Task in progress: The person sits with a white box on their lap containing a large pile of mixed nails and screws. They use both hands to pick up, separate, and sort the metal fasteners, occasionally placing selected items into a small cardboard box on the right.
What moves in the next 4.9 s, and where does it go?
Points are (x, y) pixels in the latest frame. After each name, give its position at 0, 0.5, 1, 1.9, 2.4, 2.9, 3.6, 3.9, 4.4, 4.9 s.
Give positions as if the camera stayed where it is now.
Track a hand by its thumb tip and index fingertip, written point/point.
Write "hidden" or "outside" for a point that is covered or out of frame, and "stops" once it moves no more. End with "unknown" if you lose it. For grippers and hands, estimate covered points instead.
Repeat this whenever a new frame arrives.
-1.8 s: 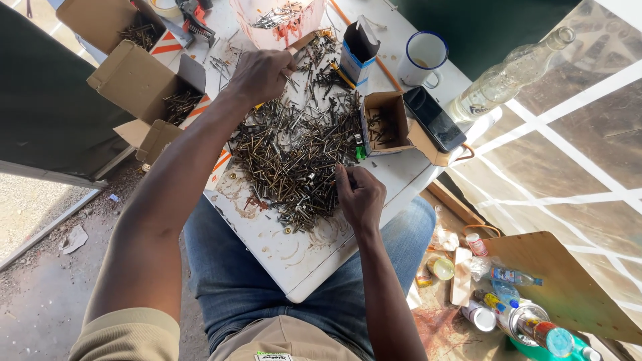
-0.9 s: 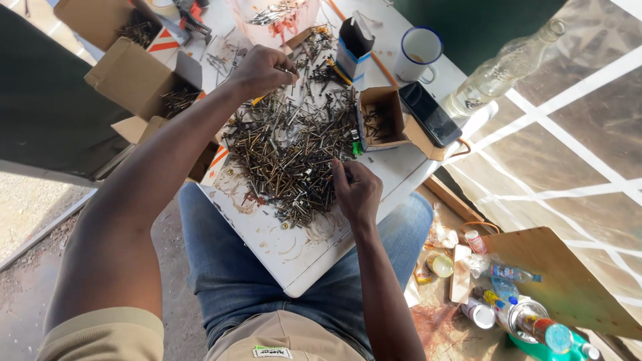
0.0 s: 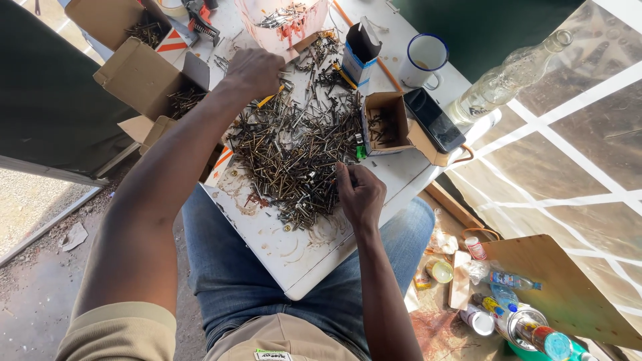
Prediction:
handful of long nails: hidden hidden hidden (280, 106) (291, 114) (286, 115) (279, 118) (276, 119) (254, 198) (266, 236)
short yellow pencil: (270, 97) (270, 97) (273, 107) (279, 124) stops
left hand: (269, 75)/(276, 77) (267, 83)/(273, 82) (282, 104)/(273, 96) (291, 98)/(291, 103) (301, 102)/(303, 110) (319, 119)/(319, 113) (316, 102)/(308, 102) (292, 104)/(286, 107) (250, 177)/(259, 187) (254, 218)/(272, 238)
right hand: (339, 165)/(343, 183) (339, 167)/(343, 183) (340, 167)/(344, 184) (343, 164)/(340, 178) (343, 165)/(340, 176) (343, 165)/(341, 176) (345, 165)/(342, 176) (342, 167)/(340, 177) (329, 177)/(327, 184) (243, 233)/(253, 227)

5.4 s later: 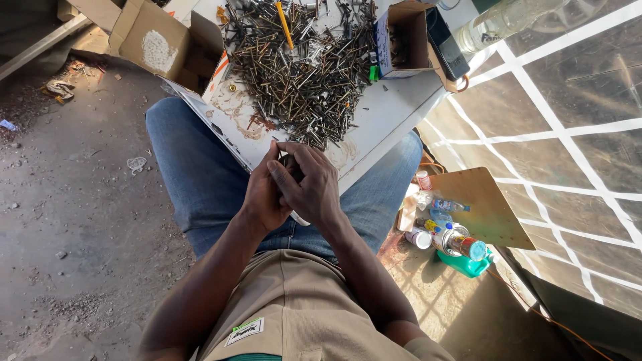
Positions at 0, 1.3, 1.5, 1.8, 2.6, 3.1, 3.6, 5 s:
handful of long nails: (287, 163) (276, 180) (278, 176) (274, 164) (272, 178) (247, 170) (239, 164) hidden
left hand: (272, 150)/(296, 162) (261, 145)/(279, 169) (258, 144)/(286, 154) (256, 138)/(285, 142) (242, 130)/(257, 169) (206, 120)/(226, 161) (214, 128)/(237, 157) (237, 133)/(246, 163)
right hand: (270, 161)/(279, 141) (302, 161)/(301, 162) (288, 168)/(289, 172) (279, 169)/(283, 168) (284, 187)/(297, 187) (302, 159)/(308, 156) (299, 96)/(301, 91) (286, 78)/(277, 77)

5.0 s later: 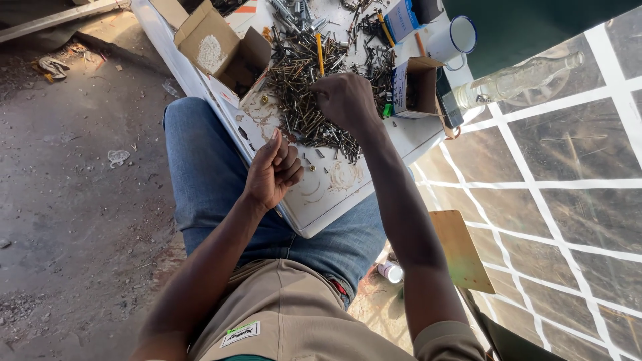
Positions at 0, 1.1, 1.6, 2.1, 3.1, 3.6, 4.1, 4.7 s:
right hand: (319, 95)/(311, 92) (367, 80)/(376, 89) (354, 69)/(360, 81) (362, 92)/(365, 99) (355, 85)/(357, 84) (358, 79)/(358, 81) (311, 93)/(309, 81) (359, 76)/(357, 73)

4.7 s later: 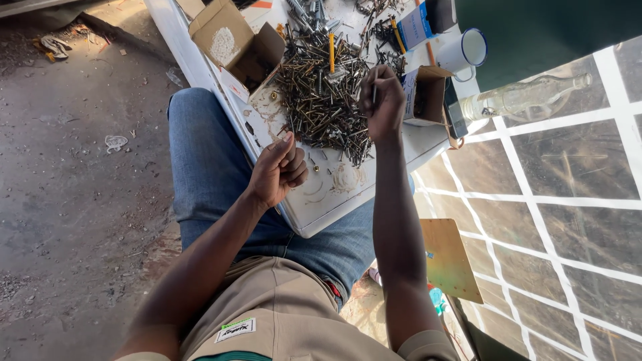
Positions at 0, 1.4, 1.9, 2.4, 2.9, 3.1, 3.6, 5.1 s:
thin silver nail: (374, 94) (370, 95) (364, 82) hidden hidden hidden hidden hidden
left hand: (289, 135)/(281, 164) (292, 136)/(284, 164) (293, 137)/(286, 164) (292, 136)/(285, 163) (274, 124)/(292, 151) (262, 124)/(293, 124) (286, 122)/(306, 139) outside
right hand: (370, 80)/(368, 77) (367, 96)/(366, 97) (362, 85)/(360, 93) (356, 74)/(352, 78) (370, 80)/(363, 87) (313, 121)/(307, 116) (356, 124)/(356, 120) (394, 118)/(389, 129)

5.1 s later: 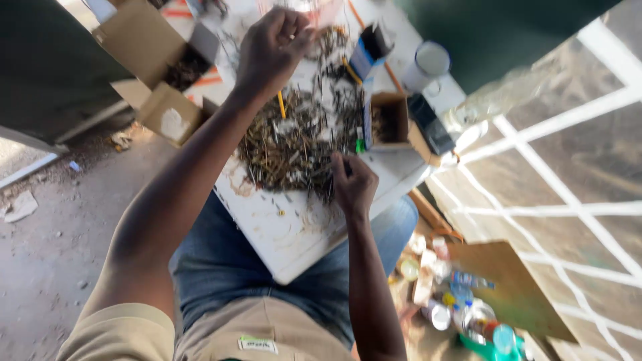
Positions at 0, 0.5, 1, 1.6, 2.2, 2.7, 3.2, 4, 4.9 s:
large pile of mixed nails and screws: (293, 143) (293, 143) (286, 135) (288, 131) (290, 134) (277, 142) (277, 140) (278, 119) (278, 119)
left hand: (309, 34)/(299, 37) (290, 210)/(292, 205) (326, 162)/(333, 142) (277, 145)/(272, 124) (285, 143)/(279, 116) (245, 154)/(252, 142) (240, 156)/(249, 146) (224, 173)/(227, 164) (260, 146)/(251, 140)
right hand: (335, 155)/(337, 165) (361, 179)/(357, 183) (336, 198)/(338, 195) (338, 199)/(338, 197) (336, 201)/(334, 200) (312, 195)/(341, 176) (257, 200)/(275, 171) (281, 194)/(300, 176) (277, 193)/(306, 172)

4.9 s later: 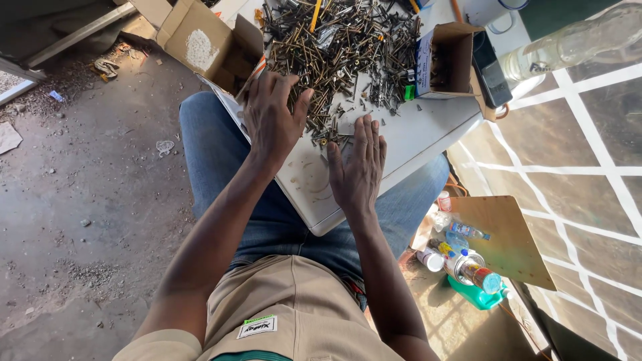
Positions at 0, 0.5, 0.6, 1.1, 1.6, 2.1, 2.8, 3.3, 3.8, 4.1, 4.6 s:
long dark screw: hidden hidden hidden hidden hidden hidden hidden hidden (388, 130) (361, 121) (347, 143)
left hand: (310, 87)/(298, 78) (303, 83)/(303, 85) (306, 85)/(302, 84) (307, 82)/(304, 85) (322, 91)/(318, 78) (333, 96)/(344, 76) (326, 110)/(333, 92) (327, 109)/(331, 93) (327, 109)/(329, 95) (311, 105)/(327, 103) (320, 123)/(331, 134)
right hand: (328, 144)/(358, 121) (325, 144)/(353, 124) (326, 144)/(354, 124) (328, 144)/(354, 126) (327, 144)/(353, 126) (332, 146)/(353, 126) (381, 101)/(386, 97) (392, 109)/(394, 109) (399, 118)/(401, 117) (376, 128)/(380, 126) (361, 147)/(369, 146)

